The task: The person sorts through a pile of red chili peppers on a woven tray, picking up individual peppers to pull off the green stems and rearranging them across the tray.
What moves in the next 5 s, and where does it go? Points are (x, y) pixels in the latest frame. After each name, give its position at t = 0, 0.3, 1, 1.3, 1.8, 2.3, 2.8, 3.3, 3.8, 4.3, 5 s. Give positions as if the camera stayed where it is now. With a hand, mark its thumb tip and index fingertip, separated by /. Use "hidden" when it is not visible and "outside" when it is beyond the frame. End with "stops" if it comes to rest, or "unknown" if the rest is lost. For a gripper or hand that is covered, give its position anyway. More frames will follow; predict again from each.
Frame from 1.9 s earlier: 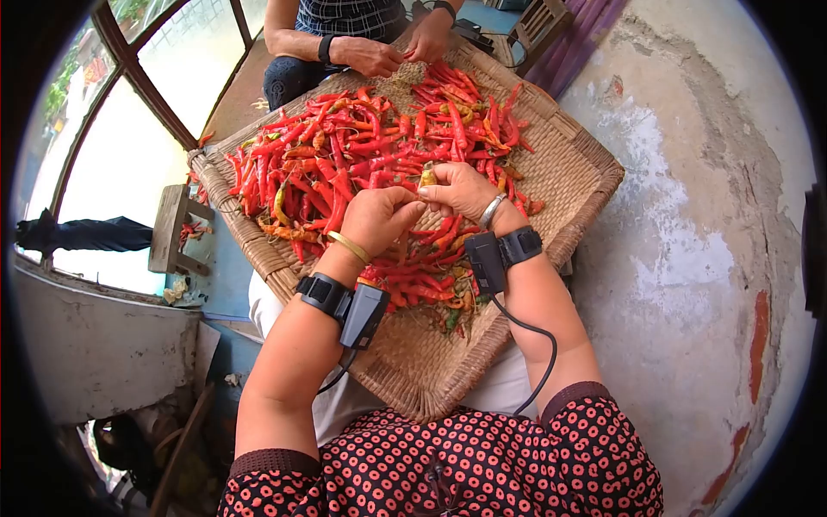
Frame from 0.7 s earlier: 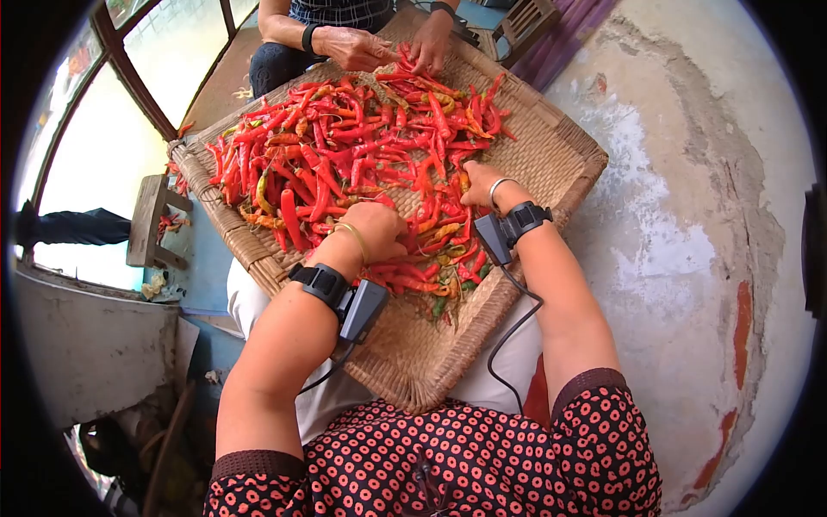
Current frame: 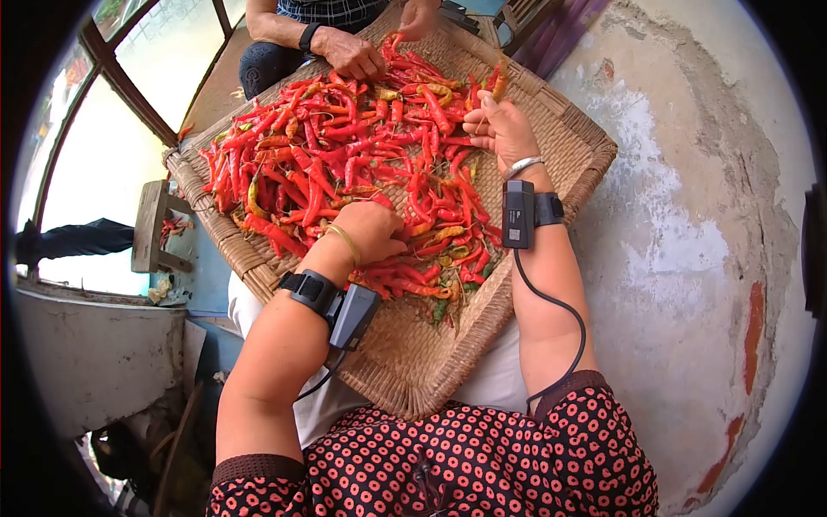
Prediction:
slender orange chili pepper: (499, 88) (498, 114) (498, 114) (498, 114) (498, 114) hidden hidden hidden hidden hidden hidden
left hand: (400, 247)/(390, 235) (398, 244)/(390, 232) (404, 233)/(397, 228) (405, 228)/(400, 213) (390, 260)/(377, 250) (394, 257)/(386, 246) stops
right hand: (484, 99)/(473, 105) (454, 195)/(458, 186) (459, 143)/(468, 132) (459, 209)/(469, 192) (431, 213)/(444, 204) (483, 184)/(488, 178) (489, 127)/(491, 132) (471, 192)/(486, 191) (496, 160)/(498, 158) (487, 215)/(494, 207) (497, 199)/(495, 181)

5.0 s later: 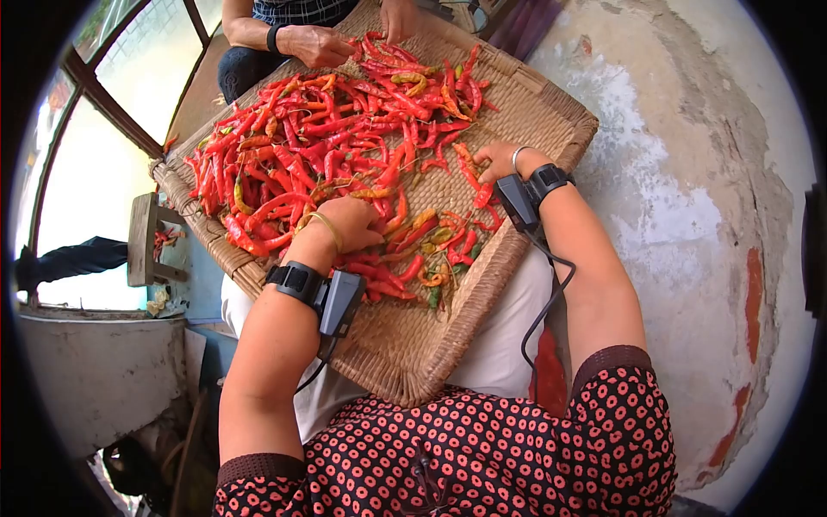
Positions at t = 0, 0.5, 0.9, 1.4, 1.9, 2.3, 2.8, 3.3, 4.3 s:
long curved red-orange chili pepper: (485, 193) (471, 197) (467, 181) (480, 166) (494, 147) (497, 140) (462, 49) (419, 131) (364, 157)
right hand: (480, 180)/(478, 162) (475, 171)/(467, 166) (446, 139)/(452, 143) (467, 166)/(475, 166) (486, 137)/(490, 139) (488, 130)/(493, 131) (475, 45)/(473, 46) (424, 113)/(424, 115) (368, 132)/(373, 145)

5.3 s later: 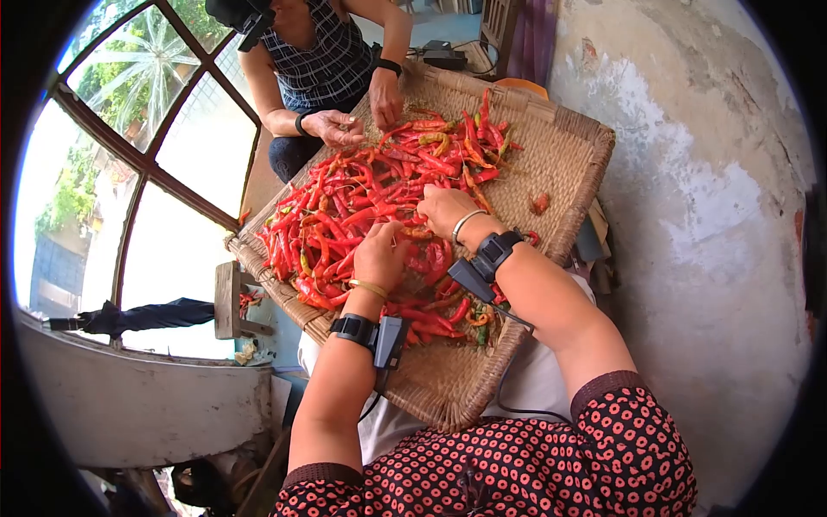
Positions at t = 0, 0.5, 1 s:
left hand: (406, 243)/(400, 228) (409, 257)/(408, 233) (411, 257)/(417, 247)
right hand: (430, 218)/(428, 214) (432, 176)/(433, 190) (423, 192)/(427, 203)

